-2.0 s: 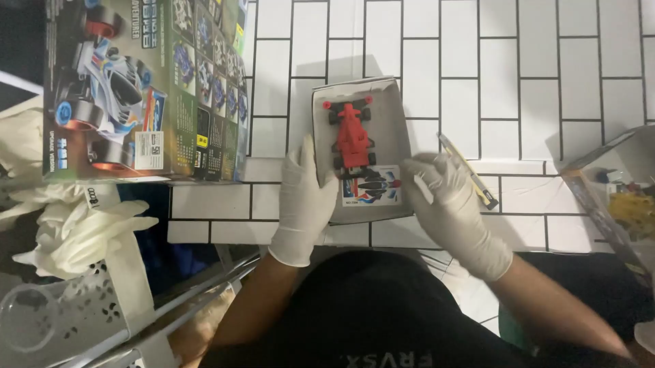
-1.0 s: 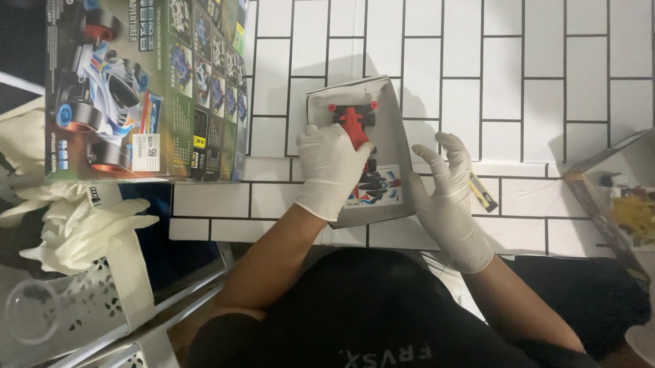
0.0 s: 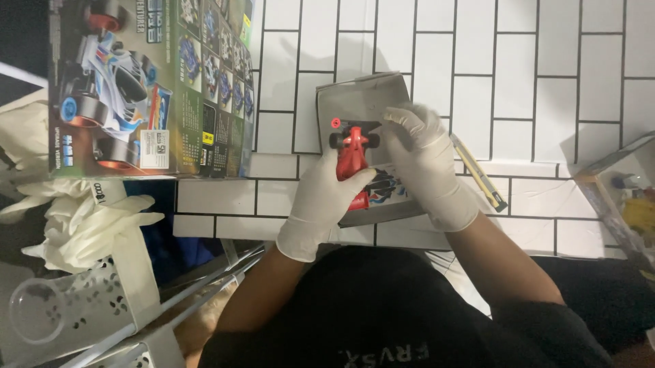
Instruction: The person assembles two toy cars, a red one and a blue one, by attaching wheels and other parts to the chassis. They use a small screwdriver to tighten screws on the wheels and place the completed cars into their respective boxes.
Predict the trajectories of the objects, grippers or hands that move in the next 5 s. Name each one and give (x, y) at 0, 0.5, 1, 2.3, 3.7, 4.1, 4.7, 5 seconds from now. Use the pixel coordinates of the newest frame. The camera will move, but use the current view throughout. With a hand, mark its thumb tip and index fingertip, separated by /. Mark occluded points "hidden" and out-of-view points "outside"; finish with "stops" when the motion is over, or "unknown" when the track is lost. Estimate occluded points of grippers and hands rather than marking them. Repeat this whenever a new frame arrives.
red toy car body shell: (353, 164) (362, 163) (336, 128) (331, 146) (407, 143) (370, 152) stops
black toy car chassis: (354, 148) (360, 147) (330, 125) (323, 143) (357, 136) (342, 137) stops
left hand: (378, 173)/(352, 142) (386, 173)/(372, 157) (329, 124)/(312, 111) (320, 124)/(330, 136) (377, 145)/(333, 112) (399, 163)/(388, 154) (385, 160)/(381, 173) (387, 162)/(383, 167)
right hand: (387, 127)/(388, 111) (378, 121)/(374, 121) (376, 183)/(386, 165) (369, 168)/(374, 169) (424, 169)/(445, 144) (382, 183)/(399, 149) (375, 192)/(393, 168) (378, 177)/(391, 174)

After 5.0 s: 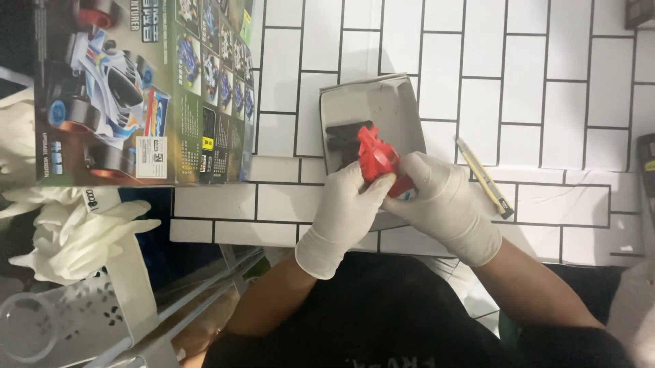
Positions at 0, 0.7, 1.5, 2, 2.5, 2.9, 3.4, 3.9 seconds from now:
red toy car body shell: (380, 160) (368, 151) (405, 149) (394, 155) stops
black toy car chassis: (346, 143) (346, 143) (346, 143) (346, 143) (346, 143) (346, 143) (356, 160) (364, 172)
left hand: (394, 169)/(390, 174) (382, 169)/(377, 170) (311, 179)/(310, 92) (271, 198)/(346, 108) (326, 235)/(347, 112) (256, 162)/(277, 118) (294, 144)/(305, 173) (386, 150)/(375, 136)
right hand: (384, 183)/(398, 180) (389, 187)/(384, 172) (401, 181)/(402, 162) (365, 197)/(374, 190) (351, 240)/(354, 242) (370, 195)/(365, 171) (365, 192)/(361, 160) (367, 215)/(384, 175)

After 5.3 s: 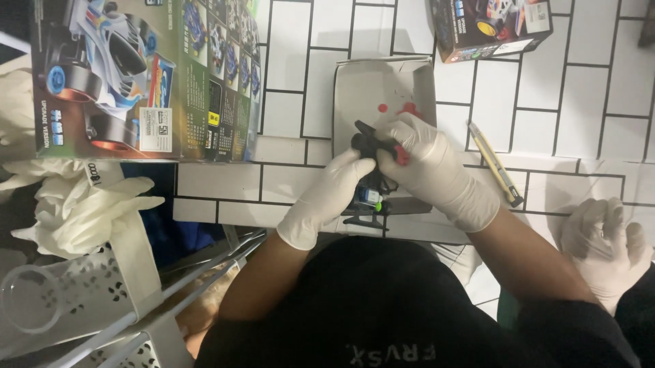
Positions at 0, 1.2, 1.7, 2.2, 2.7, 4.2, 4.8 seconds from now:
black toy car chassis: (369, 174) (370, 169) (367, 165) (369, 166) (361, 160) (370, 159) (370, 159)
left hand: (396, 154)/(379, 144) (377, 153)/(371, 127) (371, 154)/(364, 126) (372, 160)/(374, 130) (368, 148)/(355, 115) (418, 138)/(427, 122) (418, 119)/(423, 107)
right hand: (379, 152)/(380, 139) (381, 141)/(382, 140) (381, 139)/(381, 140) (379, 141)/(380, 143) (405, 134)/(404, 116) (420, 128)/(416, 121) (411, 109)/(413, 106)

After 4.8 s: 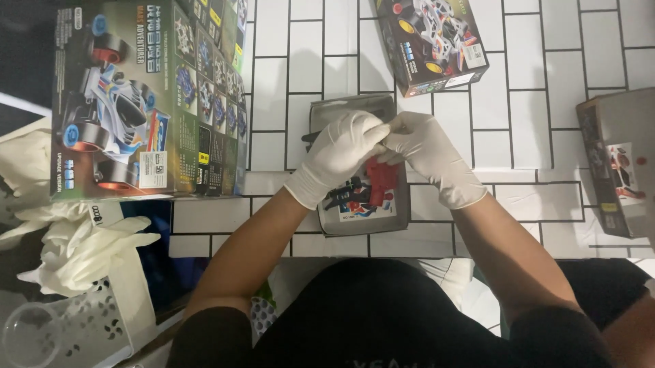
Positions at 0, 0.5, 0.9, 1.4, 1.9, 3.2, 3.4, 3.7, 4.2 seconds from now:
black toy car chassis: (344, 186) (334, 168) (343, 172) (342, 179) (342, 179) (342, 179) (342, 179) (344, 185) (342, 158)
small black toy wheel: hidden hidden (305, 154) (306, 177) (288, 152) hidden hidden (324, 121) (324, 121)
thin metal axle: hidden (334, 146) (350, 146) (370, 147) (391, 149) hidden hidden (377, 132) hidden
left hand: (383, 145)/(387, 134) (325, 151)/(302, 127) (324, 155)/(316, 135) (330, 183)/(325, 164) (314, 160)/(303, 135) (352, 125)/(360, 110) (340, 132)/(344, 125) (344, 162)/(343, 143) (338, 128)/(335, 97)
right hand: (377, 137)/(380, 135) (386, 139)/(375, 121) (348, 140)/(343, 131) (333, 177)/(326, 156) (397, 156)/(396, 149) (381, 118)/(368, 122) (383, 116)/(354, 106) (389, 145)/(384, 142) (364, 179)/(361, 170)

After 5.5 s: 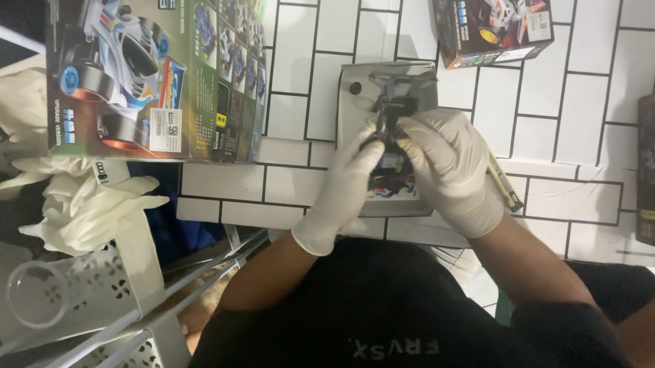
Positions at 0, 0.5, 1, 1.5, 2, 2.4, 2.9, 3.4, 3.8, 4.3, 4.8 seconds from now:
black toy car chassis: (390, 133) (370, 125) (354, 127) (359, 121) (359, 121) (359, 121) (357, 153) (400, 131) (427, 173) (412, 179) (405, 176)
left hand: (380, 140)/(374, 121) (382, 135)/(366, 115) (354, 150)/(334, 108) (409, 167)/(418, 143) (422, 152)/(415, 129) (381, 126)/(379, 98) (360, 125)/(365, 102) (357, 123)/(328, 85) (412, 188)/(425, 143) (412, 174)/(411, 138) (394, 170)/(397, 138)
right hand: (403, 137)/(406, 130) (379, 162)/(377, 155) (436, 155)/(430, 141) (401, 161)/(401, 147) (415, 142)/(411, 136) (433, 113)/(425, 102) (437, 158)/(431, 157) (408, 149)/(409, 135) (409, 190)/(401, 167) (422, 176)/(431, 173) (415, 183)/(428, 165)

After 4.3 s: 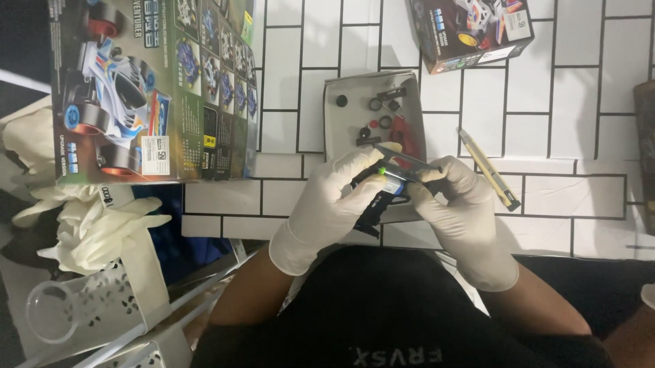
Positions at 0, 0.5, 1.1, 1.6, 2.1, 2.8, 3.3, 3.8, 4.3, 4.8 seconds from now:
black toy car chassis: (387, 184) (380, 182) (362, 202) (354, 198) (357, 179) (356, 177) (332, 208) stops
small black toy wheel: hidden hidden hidden hidden hidden (365, 166) (340, 142) (341, 133) (343, 124) (345, 116)
left hand: (391, 179)/(388, 144) (375, 176)/(375, 145) (373, 183)/(387, 172) (377, 200)/(385, 164) (356, 184)/(357, 150) (392, 173)/(379, 141) (355, 152)/(348, 120) (378, 168)/(394, 145) (381, 144)/(387, 128) (336, 169)/(317, 146)
right hand: (409, 180)/(417, 177) (400, 187)/(412, 169) (400, 196)/(395, 190) (369, 185)/(378, 189) (406, 168)/(383, 143) (377, 170)/(370, 163) (394, 140)/(388, 129) (370, 165)/(374, 159) (379, 133)/(381, 128) (385, 141)/(382, 132)

